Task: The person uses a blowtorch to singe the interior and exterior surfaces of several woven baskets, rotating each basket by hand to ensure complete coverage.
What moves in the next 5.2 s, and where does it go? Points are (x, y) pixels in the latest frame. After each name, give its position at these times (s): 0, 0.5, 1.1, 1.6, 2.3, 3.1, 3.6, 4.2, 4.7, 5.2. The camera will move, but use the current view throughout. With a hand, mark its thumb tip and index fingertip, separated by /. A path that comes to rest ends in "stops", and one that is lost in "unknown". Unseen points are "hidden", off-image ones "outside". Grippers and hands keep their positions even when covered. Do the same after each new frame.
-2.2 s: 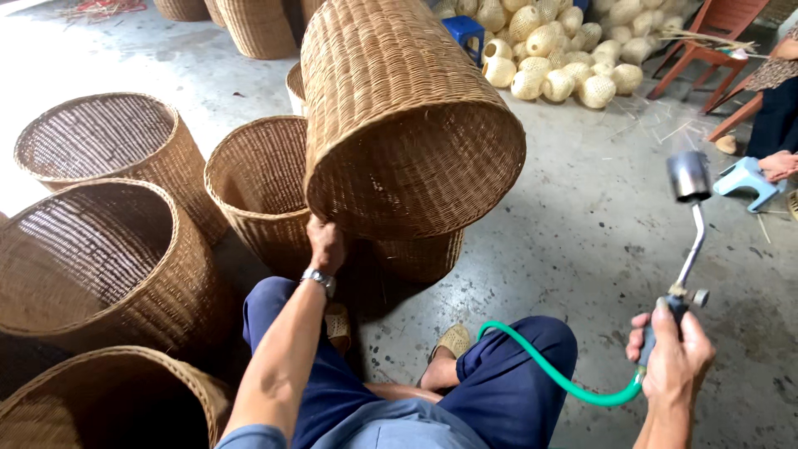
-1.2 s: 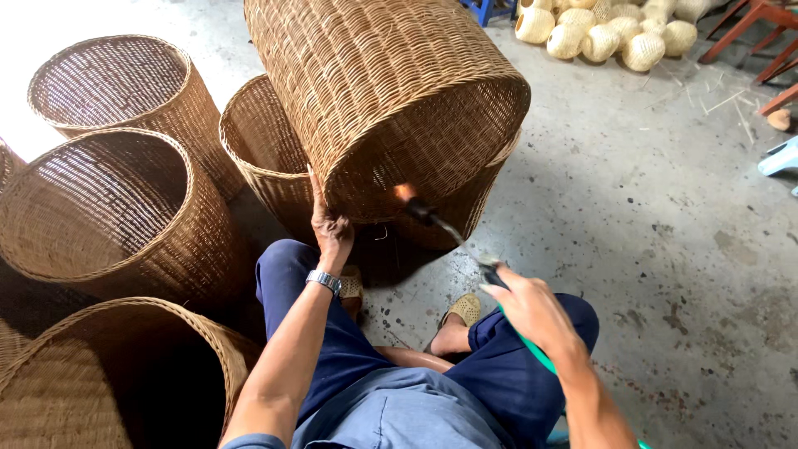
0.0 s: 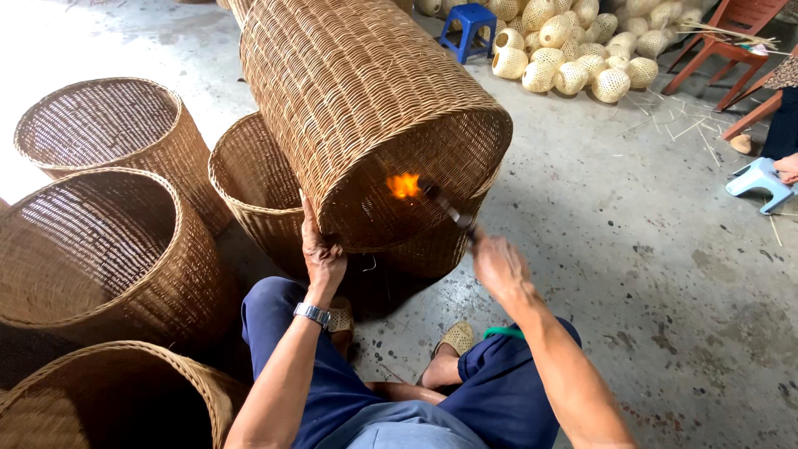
large woven wicker basket: (374, 115) (379, 105) (382, 103) (381, 102) (390, 105) (397, 115) (437, 143) (445, 138) (360, 137) (371, 126)
gas blowtorch with green hose: (456, 217) (496, 234) (463, 187) (430, 161) (424, 178) (417, 198) (424, 179) (460, 183) (395, 185) (398, 196)
left hand: (332, 227)/(302, 196) (338, 226)/(312, 183) (341, 225)/(315, 183) (343, 225)/(311, 183) (350, 231)/(321, 192) (312, 218)/(280, 167) (339, 214)/(319, 187) (341, 223)/(332, 192) (269, 278)/(250, 247) (320, 275)/(283, 245)
right hand: (467, 250)/(472, 234) (516, 273)/(523, 254) (478, 216)/(485, 200) (437, 180)/(444, 158) (408, 153)/(412, 153) (432, 224)/(436, 210) (425, 192)/(438, 185) (464, 216)/(479, 222) (412, 215)/(416, 209) (376, 191)/(384, 173)

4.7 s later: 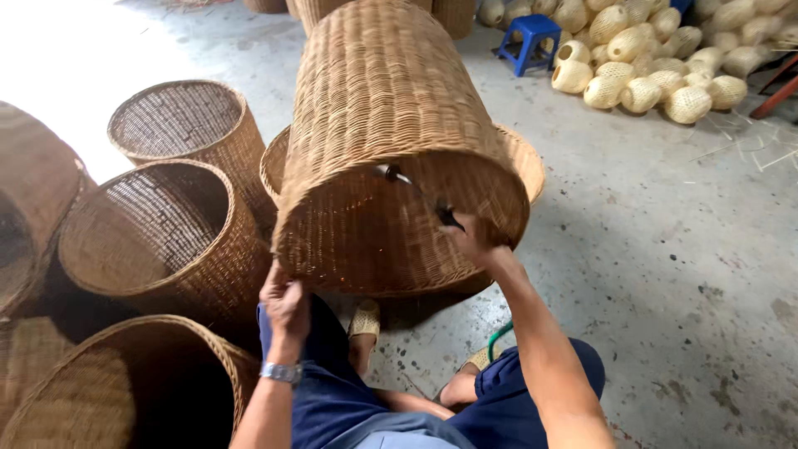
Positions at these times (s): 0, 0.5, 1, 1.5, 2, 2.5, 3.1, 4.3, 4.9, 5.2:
large woven wicker basket: (397, 152) (408, 142) (409, 144) (409, 157) (405, 169) (404, 178) (403, 168) (412, 162) (416, 154) (422, 155)
gas blowtorch with green hose: (428, 200) (430, 211) (432, 221) (439, 252) (436, 313) (480, 333) (485, 307) (445, 210) (440, 200) (452, 224)
left hand: (300, 278)/(286, 247) (347, 280)/(315, 248) (344, 279)/(321, 247) (344, 272)/(341, 256) (343, 274)/(336, 256) (341, 278)/(336, 261) (339, 287)/(336, 267) (341, 279)/(327, 252) (345, 271)/(334, 247) (352, 283)/(315, 258)
right hand: (441, 231)/(446, 225) (409, 204)/(419, 187) (438, 238)/(449, 231) (451, 287)/(458, 283) (462, 355)/(465, 330) (503, 381)/(514, 357) (501, 358)/(518, 336) (458, 239)/(466, 225) (434, 210)/(439, 213) (462, 257)/(471, 258)

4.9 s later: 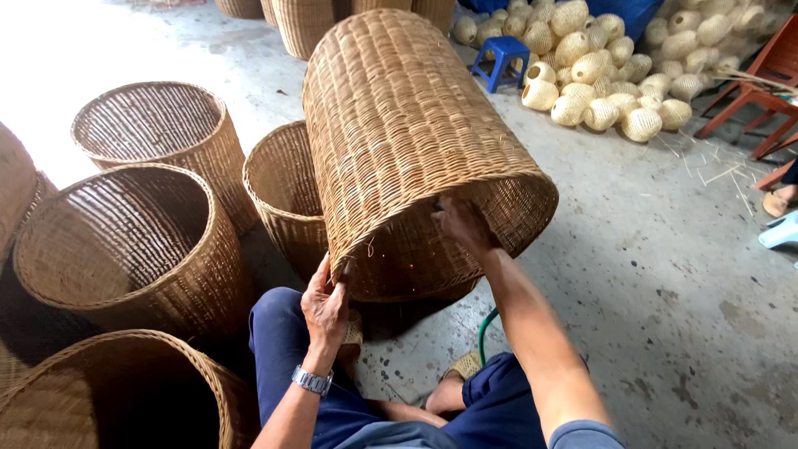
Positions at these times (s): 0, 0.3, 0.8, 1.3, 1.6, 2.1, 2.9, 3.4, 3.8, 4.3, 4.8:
large woven wicker basket: (418, 156) (425, 157) (402, 150) (345, 148) (363, 159) (405, 161) (405, 161) (411, 169) (408, 170) (399, 155) (392, 160)
gas blowtorch with green hose: (436, 203) (450, 227) (477, 262) (444, 271) (462, 263) (454, 288) (471, 275) (426, 242) (419, 212) (394, 200) (406, 224)
left hand: (345, 275)/(332, 250) (354, 287)/(314, 261) (323, 253)/(316, 237) (312, 259)/(277, 220) (319, 268)/(296, 223) (355, 279)/(345, 233) (339, 258)/(339, 206) (337, 256)/(335, 207) (311, 255)/(311, 200) (309, 246)/(299, 198) (311, 253)/(301, 205)
right hand: (431, 213)/(435, 216) (461, 260)/(469, 261) (495, 299)/(502, 275) (464, 310)/(470, 281) (477, 304)/(480, 283) (470, 317)/(473, 295) (493, 308)/(497, 295) (443, 266)/(452, 251) (427, 241)/(437, 240) (395, 213)/(407, 213) (420, 247)/(430, 239)

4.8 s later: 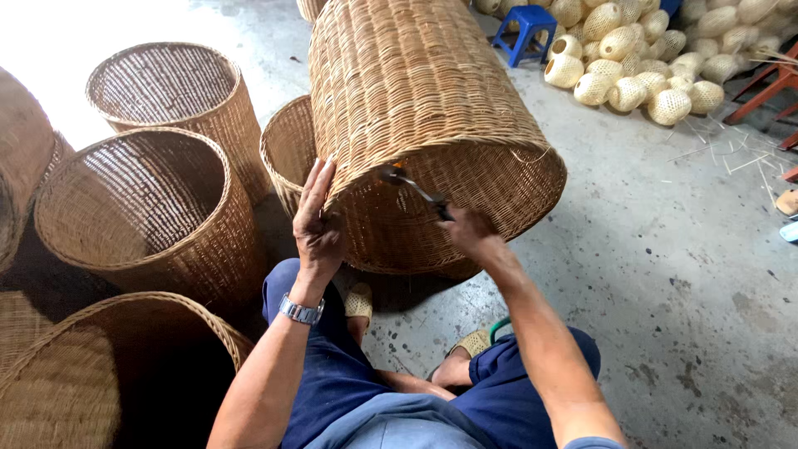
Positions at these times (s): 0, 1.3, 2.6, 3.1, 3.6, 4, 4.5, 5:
large woven wicker basket: (424, 127) (447, 136) (429, 131) (427, 130) (444, 132) (445, 135) (450, 134) (459, 124)
gas blowtorch with green hose: (428, 197) (510, 270) (457, 258) (506, 279) (484, 293) (465, 247) (460, 211) (466, 186)
left hand: (336, 217)/(332, 166) (381, 254)/(340, 212) (369, 243)/(331, 211) (378, 243)/(365, 226) (357, 242)/(333, 193) (364, 245)/(342, 194) (374, 243)/(350, 191) (370, 240)/(355, 191)
right hand: (441, 220)/(450, 213) (526, 308)/(534, 289) (480, 291)/(487, 278) (511, 328)/(519, 306) (503, 335)/(511, 312) (477, 285)/(484, 277) (469, 241)/(478, 230) (466, 196)/(474, 190)

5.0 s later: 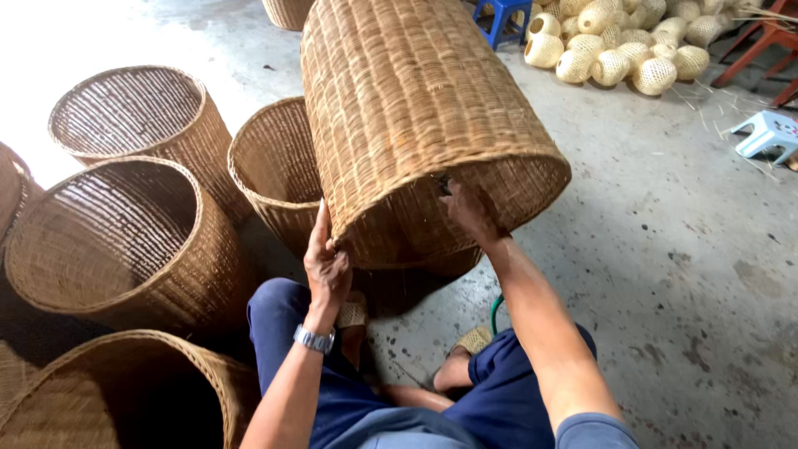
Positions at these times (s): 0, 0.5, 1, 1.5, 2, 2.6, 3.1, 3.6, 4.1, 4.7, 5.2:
large woven wicker basket: (424, 125) (428, 112) (406, 123) (405, 127) (410, 124) (412, 131) (417, 138) (419, 130) (427, 126) (432, 119) (432, 108)
gas blowtorch with green hose: (444, 185) (446, 199) (448, 216) (439, 211) (431, 206) (450, 256) (498, 288) (494, 259) (460, 221) (458, 175) (484, 281)
left hand: (346, 254)/(323, 205) (357, 240)/(307, 211) (329, 234)/(305, 208) (328, 236)/(304, 203) (345, 243)/(315, 207) (351, 265)/(321, 210) (363, 259)/(323, 219) (367, 260)/(328, 207) (366, 249)/(335, 201) (360, 247)/(332, 198) (367, 235)/(336, 200)
right hand: (445, 195)/(453, 188) (429, 172)/(432, 165) (466, 243)/(474, 228) (405, 168)/(412, 157) (437, 230)/(448, 222) (467, 290)/(475, 270) (508, 339)/(518, 317) (505, 301)/(514, 285) (475, 247)/(484, 243) (459, 191)/(467, 188) (434, 160)/(438, 156)

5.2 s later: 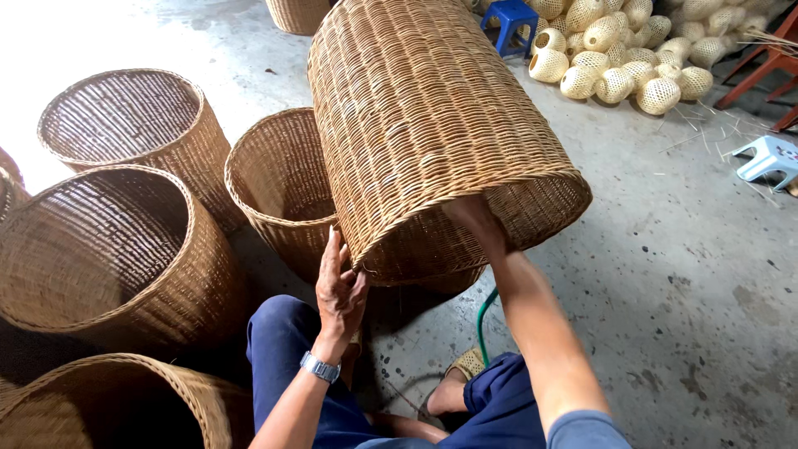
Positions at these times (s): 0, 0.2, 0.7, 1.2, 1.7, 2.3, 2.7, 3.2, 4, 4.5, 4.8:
large woven wicker basket: (436, 137) (433, 137) (440, 144) (413, 153) (399, 153) (413, 152) (409, 144) (408, 135) (412, 136) (437, 152) (438, 159)
gas blowtorch with green hose: (485, 312) (446, 209) (491, 275) (484, 319) (509, 311) (463, 267) (465, 223) (492, 320) (489, 251) (566, 320) (565, 311)
left hand: (364, 268)/(332, 231) (373, 265)/(337, 231) (379, 266)/(346, 237) (327, 270)/(310, 229) (354, 279)/(324, 244) (356, 279)/(327, 234) (356, 273)/(319, 234) (339, 288)/(322, 235) (354, 271)/(323, 237) (357, 269)/(330, 213) (365, 264)/(338, 211)
right hand: (436, 184)/(440, 179) (450, 228)/(461, 220) (507, 324)/(512, 306) (510, 374)/(517, 343) (523, 366)/(534, 337) (486, 307)/(491, 282) (477, 257)/(485, 246) (445, 178)/(455, 170) (500, 302)/(508, 279) (562, 379)/(581, 356) (559, 370)/(579, 347)

